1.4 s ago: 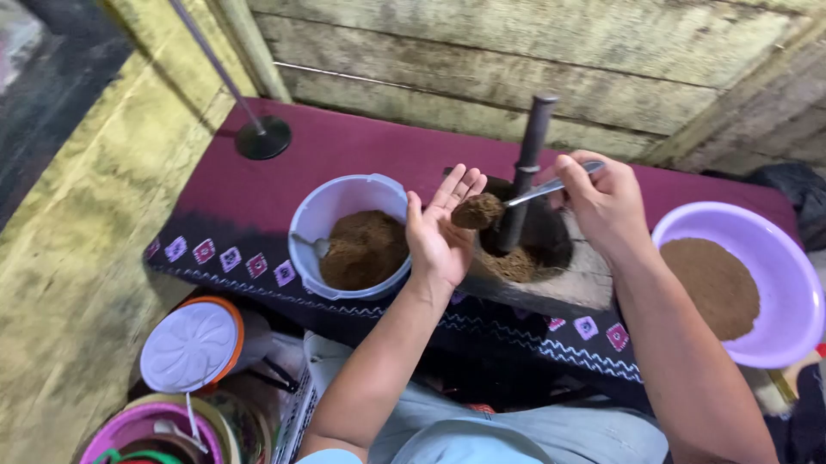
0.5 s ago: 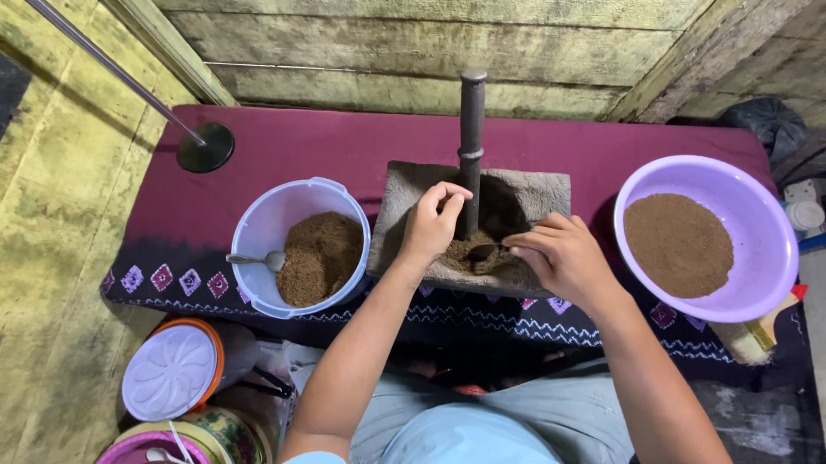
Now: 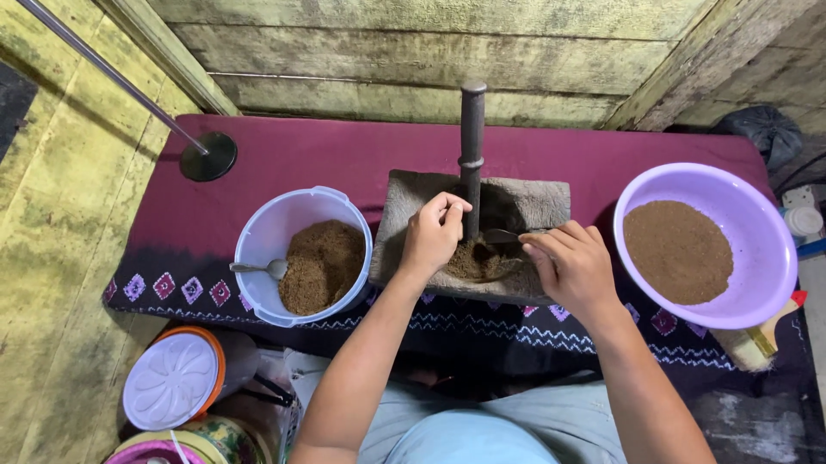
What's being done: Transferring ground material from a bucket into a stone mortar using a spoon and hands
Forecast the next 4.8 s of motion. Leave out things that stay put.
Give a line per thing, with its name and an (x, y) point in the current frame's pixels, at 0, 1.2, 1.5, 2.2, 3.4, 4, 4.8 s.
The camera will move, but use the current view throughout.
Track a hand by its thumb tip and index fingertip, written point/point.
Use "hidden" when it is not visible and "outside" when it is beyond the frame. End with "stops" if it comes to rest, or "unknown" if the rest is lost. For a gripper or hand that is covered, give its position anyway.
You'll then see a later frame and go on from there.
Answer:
shiny metal spoon: (520, 238) (381, 228) (323, 247) (328, 246) (324, 254) (290, 219) (312, 208)
left hand: (458, 209)/(471, 211) (253, 230)/(279, 218) (240, 243)/(269, 238) (236, 253)/(261, 246) (241, 249)/(259, 241) (244, 253)/(266, 219) (224, 241)/(242, 206)
right hand: (525, 245)/(522, 243) (404, 207)/(395, 210) (330, 247)/(331, 244) (339, 248)/(340, 247) (329, 234)/(328, 247) (294, 179)/(293, 204) (317, 170)/(316, 194)

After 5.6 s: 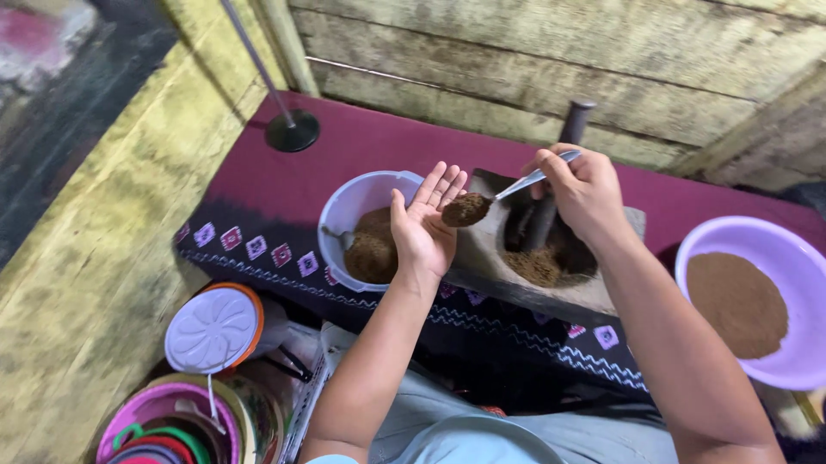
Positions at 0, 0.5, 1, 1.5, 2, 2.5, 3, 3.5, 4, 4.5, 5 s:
shiny metal spoon: (511, 189) (617, 236) (584, 269) (584, 274) (583, 264) (585, 255) (593, 274) (572, 275) (568, 253) (585, 269) (585, 256)
left hand: (393, 187)/(443, 164) (509, 195)/(530, 188) (523, 203)/(543, 199) (530, 210)/(550, 205) stops
right hand: (538, 152)/(526, 177) (651, 219)/(634, 232) (589, 265)/(587, 261) (595, 270)/(590, 268) (590, 266)/(586, 264) (594, 264)/(590, 263) (602, 266)/(597, 263) (576, 277)/(573, 274) (577, 264)/(573, 258) (590, 271)/(589, 272) (593, 264)/(590, 259)

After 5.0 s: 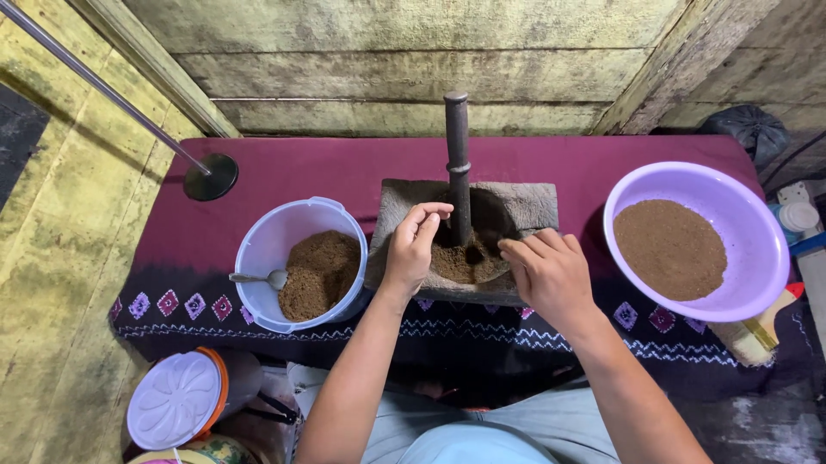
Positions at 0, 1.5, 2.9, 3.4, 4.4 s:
left hand: (435, 216)/(452, 208) (434, 218)/(450, 210) (424, 221)/(435, 222) (272, 258)/(288, 247) (248, 273)/(264, 264)
right hand: (507, 252)/(504, 248) (514, 247)/(508, 246) (518, 243)/(510, 242) (527, 239)/(516, 237) (335, 266)/(339, 267)

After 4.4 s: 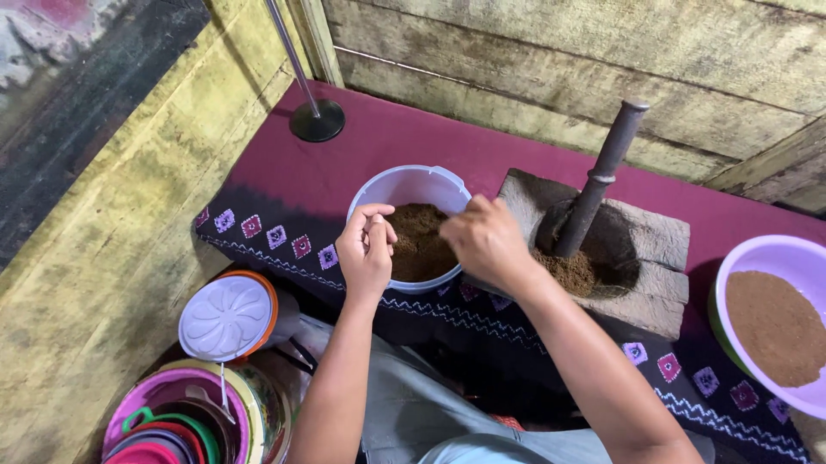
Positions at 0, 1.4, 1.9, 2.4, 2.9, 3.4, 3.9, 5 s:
shiny metal spoon: hidden (446, 237) (450, 236) (452, 227) (472, 213) (583, 224) (595, 249) (616, 264)
left hand: (378, 218)/(394, 214) (366, 211)/(387, 204) (367, 202)/(389, 190) (374, 201)/(393, 189) (379, 211)/(425, 191) (448, 192)/(495, 177) (529, 198)/(550, 184) (561, 217)/(573, 210)
right hand: (448, 237)/(451, 240) (461, 219)/(451, 230) (471, 213)/(457, 224) (473, 205)/(460, 216) (498, 184)/(484, 197) (626, 203)/(602, 209) (608, 263)/(598, 254) (625, 251)/(626, 260)

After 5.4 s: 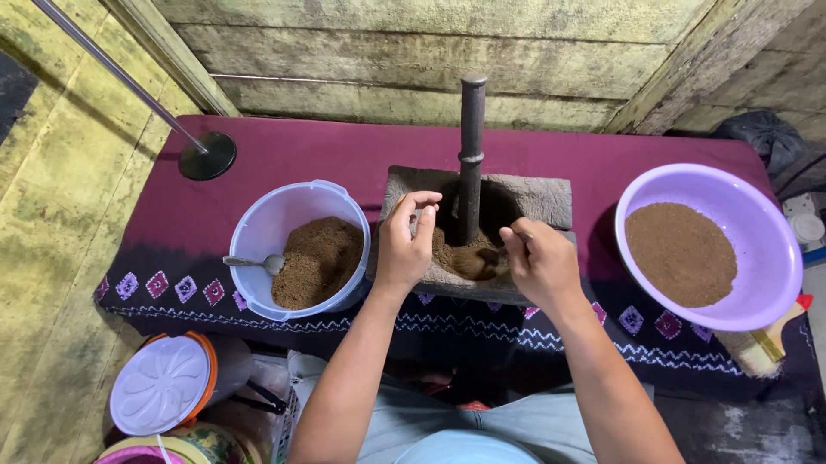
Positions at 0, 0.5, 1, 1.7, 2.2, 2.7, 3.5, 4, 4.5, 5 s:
shiny metal spoon: (502, 253) (504, 249) (494, 255) (504, 246) (503, 226) (504, 252) (506, 239) (506, 236) (367, 252) (354, 248)
left hand: (429, 209)/(442, 200) (433, 211)/(445, 205) (434, 211)/(447, 208) (434, 214)/(446, 210) (435, 212)/(448, 209) (435, 213)/(448, 209) (417, 207)/(424, 177) (258, 243)/(277, 223) (239, 260)/(242, 250) (243, 262)/(243, 247)
right hand: (507, 232)/(514, 245) (497, 247)/(493, 256) (501, 249)/(495, 259) (527, 235)/(507, 246) (509, 239)/(507, 234) (507, 240)/(513, 248) (520, 230)/(515, 239) (533, 223)/(516, 228) (386, 254)/(376, 249) (295, 243)/(306, 240)

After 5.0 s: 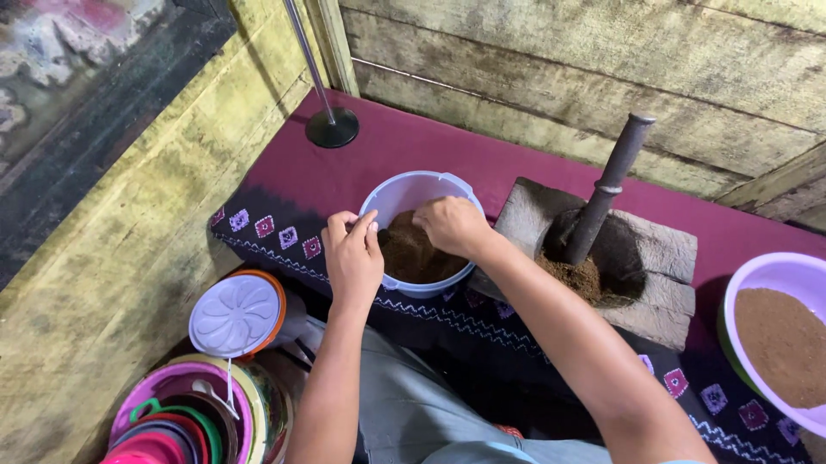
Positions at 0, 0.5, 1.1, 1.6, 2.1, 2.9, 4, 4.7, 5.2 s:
shiny metal spoon: (486, 240) (468, 235) (475, 229) (473, 231) (470, 231) (512, 215) (499, 219) stops
dull metal spoon: (379, 237) (388, 237) (419, 234) hidden hidden hidden hidden hidden (436, 237)
left hand: (373, 225)/(376, 212) (383, 223)/(382, 214) (412, 227)/(410, 232) (401, 207)/(408, 207) (404, 215)/(400, 219) (441, 199)/(444, 202) (410, 234)/(399, 243) (407, 233)/(401, 243) (433, 224)/(441, 225)
right hand: (415, 222)/(422, 223) (476, 242)/(472, 237) (481, 235)/(481, 234) (482, 233)/(482, 233) (480, 233)/(479, 232) (535, 216)/(517, 215) (520, 214)/(504, 215) stops

